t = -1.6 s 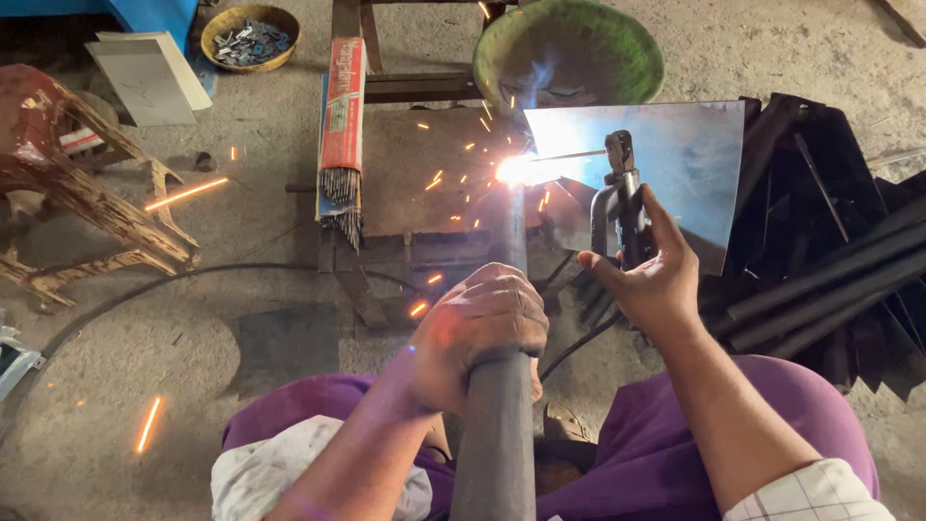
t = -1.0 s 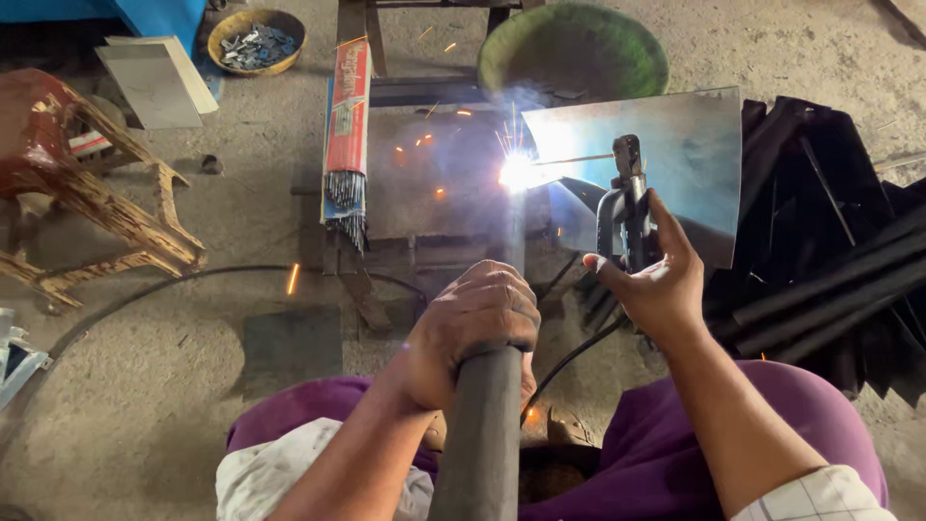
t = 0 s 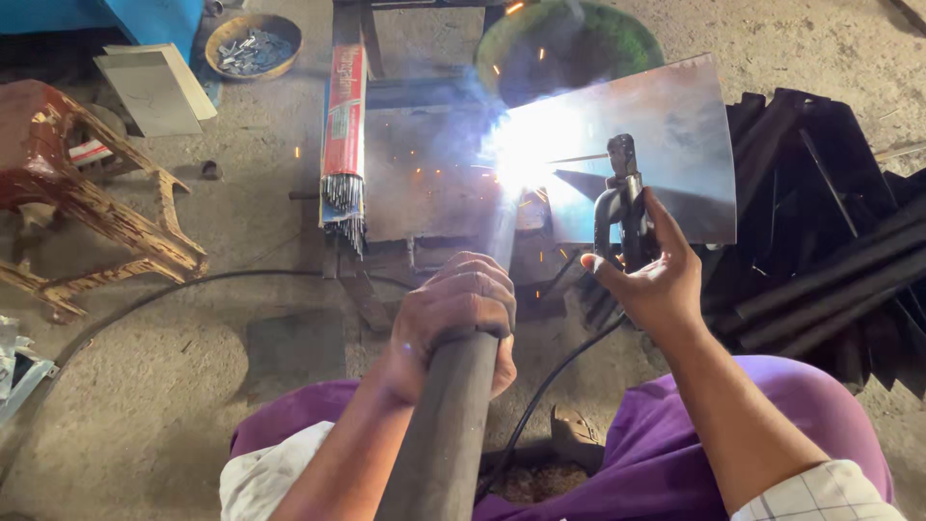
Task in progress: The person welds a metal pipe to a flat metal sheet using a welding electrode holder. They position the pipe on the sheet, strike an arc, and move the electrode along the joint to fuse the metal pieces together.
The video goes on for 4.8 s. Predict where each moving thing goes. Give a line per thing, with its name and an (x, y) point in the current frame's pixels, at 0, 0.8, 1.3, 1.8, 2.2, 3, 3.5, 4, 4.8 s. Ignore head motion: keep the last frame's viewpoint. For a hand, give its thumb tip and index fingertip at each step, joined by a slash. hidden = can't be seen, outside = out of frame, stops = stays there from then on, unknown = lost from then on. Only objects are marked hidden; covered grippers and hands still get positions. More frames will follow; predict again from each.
metal hoe with pipe handle and sheet blade: (477, 292) (473, 288) (470, 289) (469, 288) (472, 288) (498, 297) stops
left hand: (514, 350)/(501, 329) (511, 346)/(501, 326) (511, 337)/(496, 321) (513, 346)/(499, 331) (514, 350)/(500, 332) (538, 393)/(524, 368) (539, 420)/(526, 382) (541, 397)/(526, 371) (536, 389)/(522, 372)

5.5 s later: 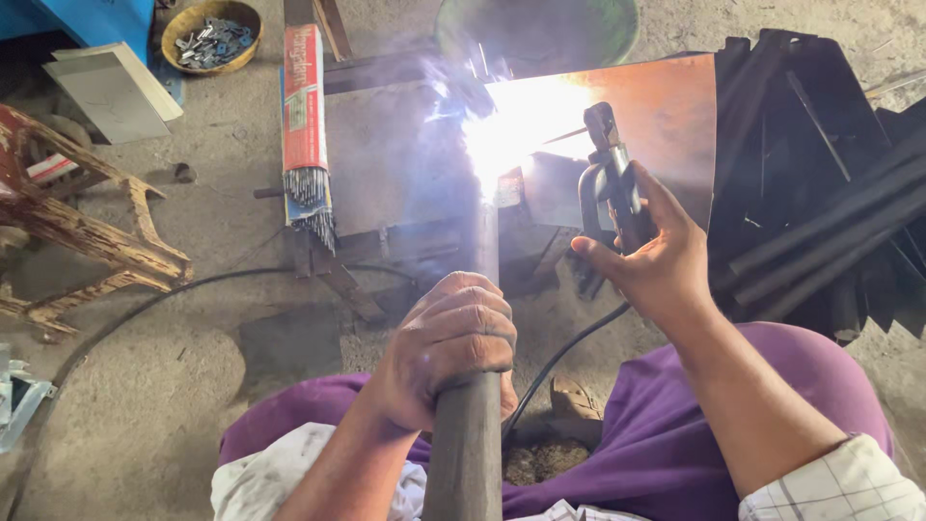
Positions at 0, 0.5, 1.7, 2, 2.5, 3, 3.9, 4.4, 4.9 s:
black electrode holder with welding rod: (618, 178) (624, 175) (619, 182) (648, 174) (888, 306) outside outside (919, 445) (914, 449)
metal hoe with pipe handle and sheet blade: (476, 294) (473, 292) (469, 294) (470, 285) (371, 162) (594, 71) outside stops
metal hoe with pipe handle and sheet blade: hidden hidden hidden hidden hidden (826, 124) (826, 124) (826, 124) (851, 101)
left hand: (527, 390)/(502, 360) (523, 378)/(504, 362) (517, 376)/(498, 360) (516, 362)/(498, 348) (383, 157)/(340, 95) outside (720, 282)/(737, 260) (683, 218)/(671, 213) (759, 181)/(738, 156)
right hand: (577, 245)/(629, 162) (579, 248)/(638, 164) (577, 255)/(636, 168) (594, 250)/(671, 165) (817, 319)/(886, 279) outside outside outside outside/(891, 438)

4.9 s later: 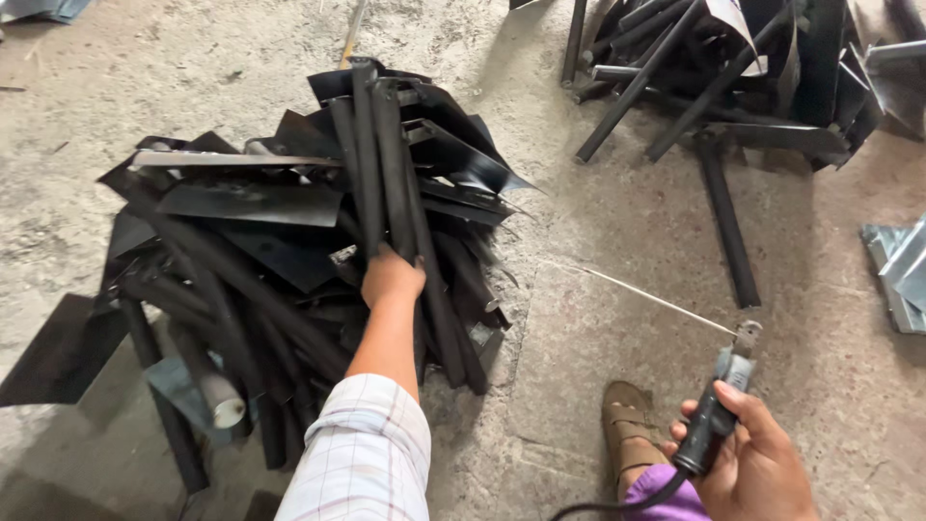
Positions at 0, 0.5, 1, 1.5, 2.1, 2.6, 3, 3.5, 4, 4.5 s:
black electrode holder with welding rod: (718, 405) (731, 404) (760, 404) (650, 420) outside outside outside outside outside outside
metal hoe with pipe handle and sheet blade: (395, 181) (413, 146) (378, 170) outside outside hidden outside outside outside outside
left hand: (419, 258)/(384, 252) (438, 232)/(408, 227) (429, 211)/(420, 214) outside outside outside outside outside outside outside
right hand: (730, 389)/(698, 402) (745, 388)/(725, 394) (771, 381)/(755, 388) (639, 404)/(642, 400) outside outside outside outside outside outside

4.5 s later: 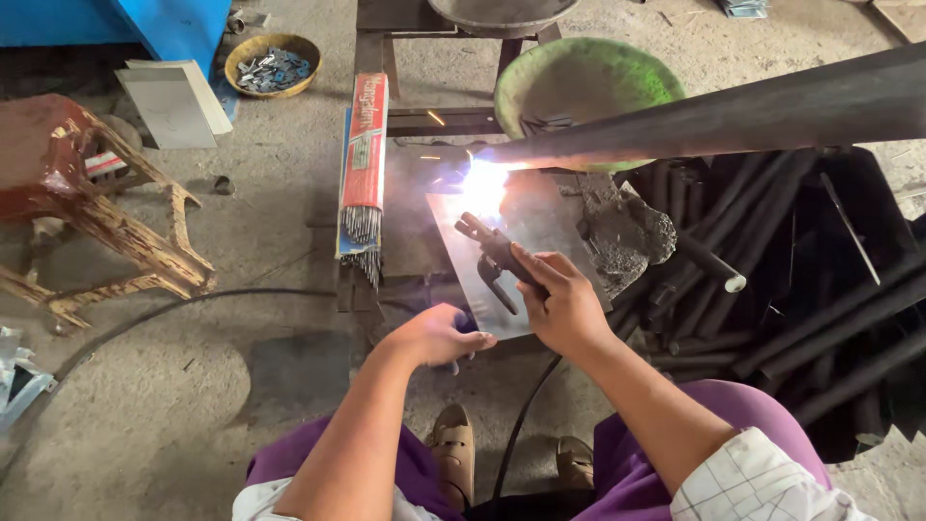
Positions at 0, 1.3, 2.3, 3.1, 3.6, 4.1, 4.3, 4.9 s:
black electrode holder with welding rod: (501, 250) (502, 254) (503, 256) (502, 256) (563, 249) (584, 211) (574, 206) (574, 211)
metal hoe with pipe handle and sheet blade: (615, 137) (610, 132) (611, 131) (613, 131) (608, 131) (591, 137) (582, 131) (569, 131)
left hand: (495, 341)/(470, 354) (469, 364)/(445, 346) (469, 365)/(445, 345) (467, 362)/(427, 365) (467, 357)/(438, 342) (459, 367)/(427, 330) (460, 364)/(428, 348) (448, 372)/(414, 361)
right hand: (521, 286)/(515, 246) (523, 289)/(516, 247) (526, 290)/(518, 248) (529, 291)/(521, 251) (567, 281)/(583, 239) (560, 219)/(595, 189) (545, 221)/(579, 187) (544, 224)/(580, 191)

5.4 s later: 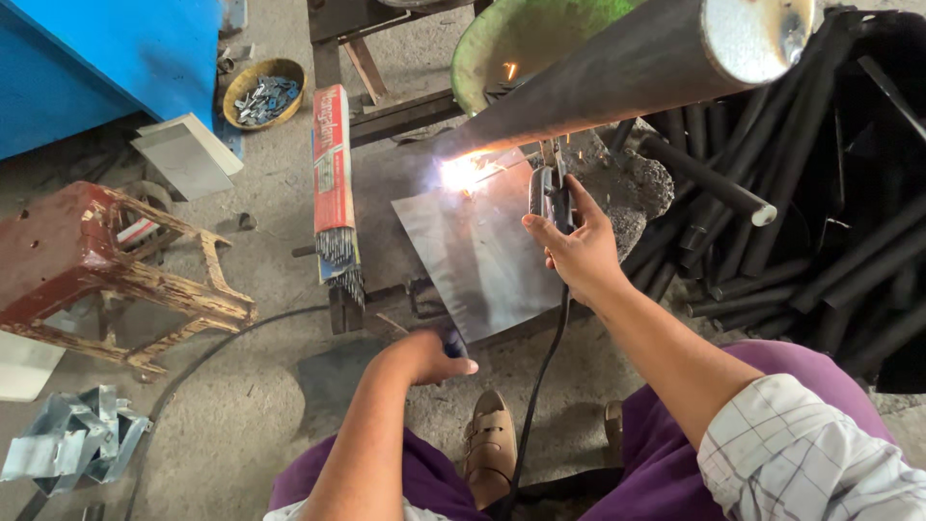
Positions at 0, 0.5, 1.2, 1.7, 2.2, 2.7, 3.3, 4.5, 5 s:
black electrode holder with welding rod: (556, 194) (553, 195) (553, 195) (552, 198) (549, 203) (548, 205) (593, 177) (705, 124) (551, 218)
metal hoe with pipe handle and sheet blade: (550, 106) (550, 105) (556, 99) (569, 95) (566, 96) (568, 93) (540, 107) (325, 154) (343, 234)
left hand: (472, 372)/(439, 373) (472, 372)/(439, 371) (471, 367)/(458, 347) (474, 365)/(442, 365) (475, 361)/(441, 365) (474, 362)/(452, 347) (434, 250)/(414, 208) (190, 53)/(129, 47) (231, 267)/(219, 259)
right hand: (526, 219)/(562, 175) (524, 220)/(563, 177) (526, 223)/(558, 175) (532, 230)/(560, 181) (524, 238)/(560, 183) (521, 244)/(561, 185) (552, 228)/(605, 152) (692, 190)/(730, 105) (533, 281)/(562, 200)

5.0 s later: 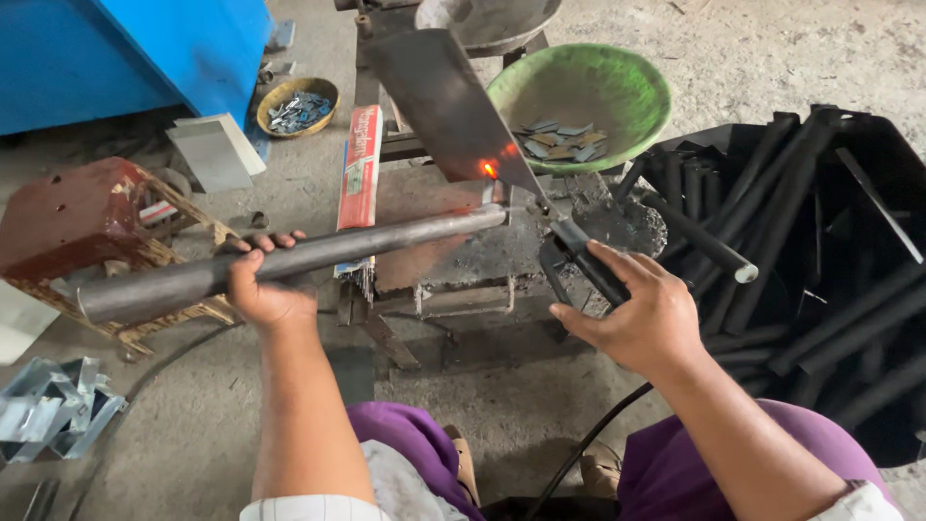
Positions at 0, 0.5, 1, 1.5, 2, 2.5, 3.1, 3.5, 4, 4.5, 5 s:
black electrode holder with welding rod: (582, 255) (573, 247) (575, 243) (576, 241) (572, 240) (571, 239) (567, 237) (570, 232) (633, 205) (579, 237) (566, 243)
metal hoe with pipe handle and sheet blade: (362, 243) (361, 249) (364, 250) (366, 251) (364, 251) (363, 250) (361, 252) (362, 251) (563, 316) (622, 323) (628, 323)
left hand: (256, 259)/(244, 250) (263, 266)/(249, 255) (263, 269)/(254, 256) (266, 269)/(256, 256) (268, 270)/(257, 256) (268, 270)/(257, 257) (268, 270)/(258, 258) (274, 268)/(263, 254) (598, 455)/(621, 397) (698, 497)/(706, 477) (713, 495)/(714, 486)
right hand: (558, 312)/(593, 240) (552, 300)/(587, 233) (554, 300)/(592, 231) (550, 301)/(590, 230) (550, 300)/(590, 231) (546, 300)/(587, 229) (546, 300)/(584, 229) (552, 293)/(588, 222) (623, 274)/(652, 189) (576, 301)/(586, 221) (572, 304)/(566, 233)

